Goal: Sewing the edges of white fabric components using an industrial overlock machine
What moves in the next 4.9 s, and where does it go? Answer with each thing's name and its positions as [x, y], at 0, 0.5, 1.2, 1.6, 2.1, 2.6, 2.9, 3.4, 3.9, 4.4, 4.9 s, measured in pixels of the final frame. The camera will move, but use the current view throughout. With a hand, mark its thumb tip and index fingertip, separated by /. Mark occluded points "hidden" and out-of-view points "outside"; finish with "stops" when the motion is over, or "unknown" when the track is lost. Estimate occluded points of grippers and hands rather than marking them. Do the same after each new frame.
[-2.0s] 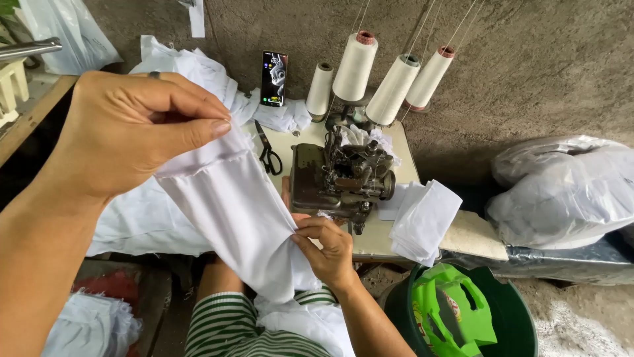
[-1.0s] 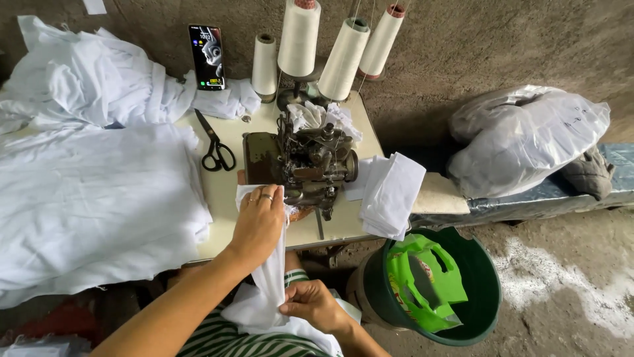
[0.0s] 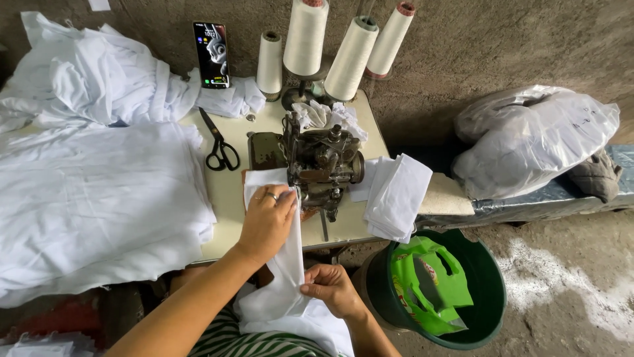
white fabric garment piece: [283, 248] [273, 253] [275, 219] [274, 220] [275, 210] [277, 222] [282, 232] [282, 234] [284, 233] [311, 231] [290, 208]
left hand: [293, 201]/[295, 192] [294, 206]/[294, 203] [295, 209]/[283, 177] [294, 202]/[275, 158] [311, 293]/[289, 254] [245, 266]/[257, 279] [267, 300]/[258, 286] [304, 318]/[308, 308] [312, 333]/[323, 310] [284, 218]/[279, 216] [284, 199]/[278, 187]
right hand: [303, 288]/[303, 283] [293, 258]/[292, 267] [296, 222]/[293, 228] [292, 233]/[293, 244] [297, 255]/[299, 270] [294, 273]/[290, 269] [310, 305]/[310, 302] [316, 313]/[317, 308] [318, 320]/[320, 311] [389, 267]/[383, 262] [310, 289]/[316, 290]

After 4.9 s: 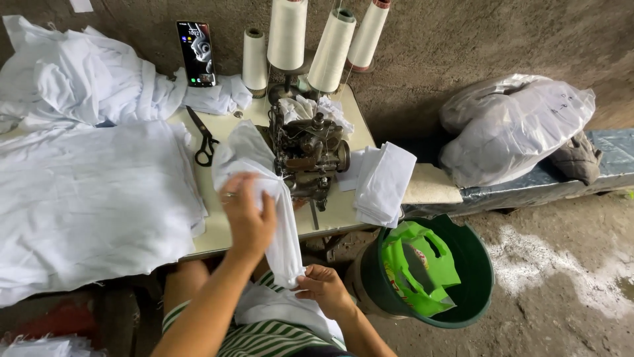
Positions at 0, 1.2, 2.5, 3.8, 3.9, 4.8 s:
white fabric garment piece: [272, 198] [261, 205] [240, 149] [255, 274] [249, 267] outside
left hand: [265, 188]/[258, 176] [280, 197]/[281, 181] [215, 86]/[210, 80] [239, 303]/[242, 286] [237, 285]/[241, 276] outside
right hand: [297, 277]/[302, 278] [278, 258]/[283, 255] [279, 197]/[274, 188] [288, 197]/[282, 200] [297, 185]/[294, 190] [270, 225]/[249, 214]

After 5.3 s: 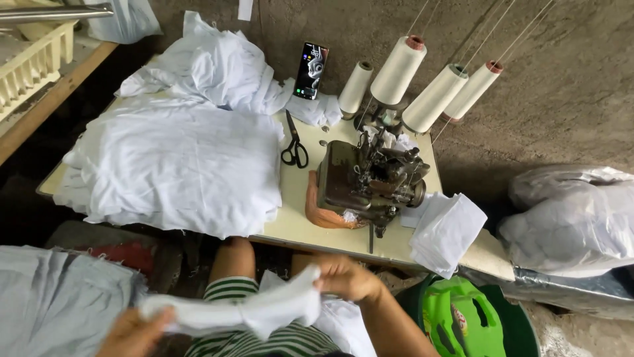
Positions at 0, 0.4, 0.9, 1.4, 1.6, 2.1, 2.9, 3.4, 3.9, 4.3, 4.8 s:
white fabric garment piece: [238, 312] [134, 119] [151, 147] [226, 175] stops
white fabric garment piece: hidden hidden hidden [318, 314] [324, 319] [331, 290] [399, 277] [447, 275] [321, 256] [308, 258] [322, 255]
left hand: [173, 310]/[165, 319] [15, 76]/[8, 72] [112, 193]/[80, 189] [284, 293]/[275, 300] [290, 309]/[287, 286] [331, 246]/[329, 249] [286, 312]/[276, 314] [368, 316]/[357, 238] [321, 225]/[328, 217] [290, 246]/[291, 223] [274, 213]/[278, 201]
right hand: [315, 286]/[304, 287] [223, 67]/[217, 41] [236, 166]/[239, 149] [324, 289]/[323, 280] [334, 302]/[334, 289] [326, 277]/[322, 272] [463, 262]/[450, 247] [455, 306]/[456, 279] [366, 302]/[363, 190] [328, 225]/[329, 215] [372, 217]/[369, 213]

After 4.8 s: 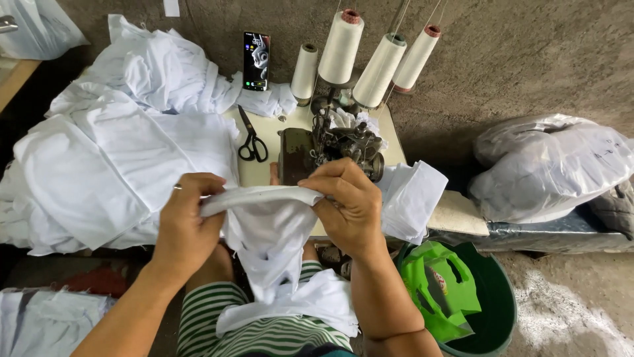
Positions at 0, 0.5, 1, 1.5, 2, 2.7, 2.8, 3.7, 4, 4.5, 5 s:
white fabric garment piece: [267, 233] [282, 233] [262, 244] [249, 207] [231, 216] [277, 220] [285, 230] [310, 236] [309, 236] [299, 230] [298, 226]
left hand: [219, 202]/[217, 189] [268, 267]/[234, 276] [300, 180]/[274, 186] [279, 137]/[280, 127] [255, 145]/[253, 138] [304, 156]/[306, 153] [305, 165]/[308, 164] [308, 192]/[320, 173] [310, 189]/[322, 171] [318, 186]/[319, 172] [319, 190]/[319, 178]
right hand: [306, 187]/[301, 183] [326, 159]/[317, 157] [302, 172]/[296, 167] [267, 220]/[273, 212] [268, 229]/[268, 223] [290, 266]/[291, 255] [289, 276]/[289, 278] [327, 276]/[324, 270] [323, 275]/[320, 268] [310, 257]/[311, 256] [307, 237]/[312, 236]

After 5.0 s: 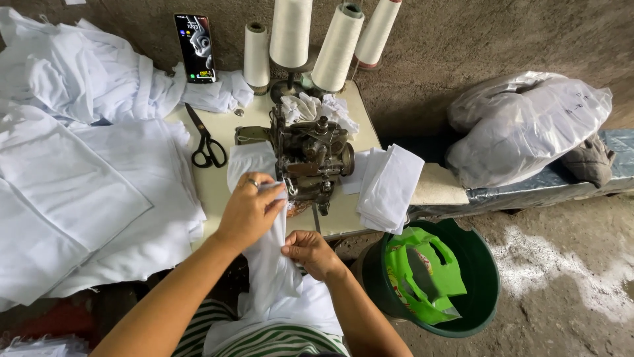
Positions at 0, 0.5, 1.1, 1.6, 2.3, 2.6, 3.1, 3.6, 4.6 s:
white fabric garment piece: [267, 243] [266, 222] [267, 217] [269, 213] [270, 213] [272, 222] [273, 225] [273, 225] [260, 200]
left hand: [285, 199]/[284, 186] [281, 203]/[270, 175] [280, 194]/[260, 155] [250, 282]/[249, 282] [260, 303]/[260, 294] [268, 298]/[266, 300] [304, 303]/[305, 300] [313, 304]/[316, 301] [204, 161]/[195, 154]
right hand: [280, 252]/[285, 249] [275, 225]/[280, 222] [292, 227]/[293, 227] [307, 277]/[296, 268] [301, 286]/[303, 281] [305, 262]/[302, 266] [308, 301]/[318, 300] [321, 307]/[313, 305] [293, 280]/[298, 282]

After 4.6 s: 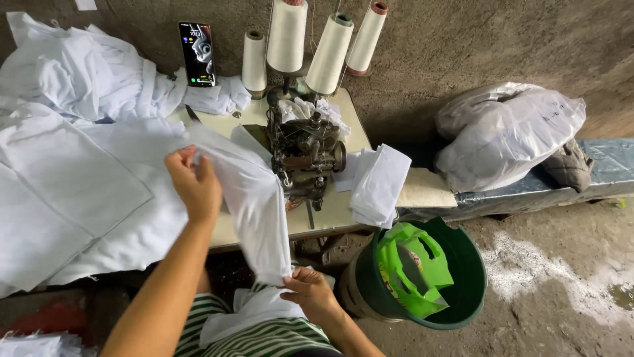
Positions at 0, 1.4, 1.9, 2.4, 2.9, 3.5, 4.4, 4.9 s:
white fabric garment piece: [253, 198] [255, 202] [250, 184] [248, 165] [236, 139] [195, 199] [253, 252] [245, 320]
left hand: [199, 159]/[191, 153] [277, 193]/[278, 177] [257, 140]/[247, 122] [243, 116]/[235, 116] [218, 78]/[211, 78] [161, 187]/[167, 165] [154, 335]/[143, 330] unknown
right hand: [284, 278]/[289, 280] [277, 253]/[279, 246] [273, 227]/[273, 224] [274, 202]/[274, 200] [274, 192]/[271, 177] [272, 202]/[273, 205] [310, 192]/[309, 193] [339, 279]/[308, 292]

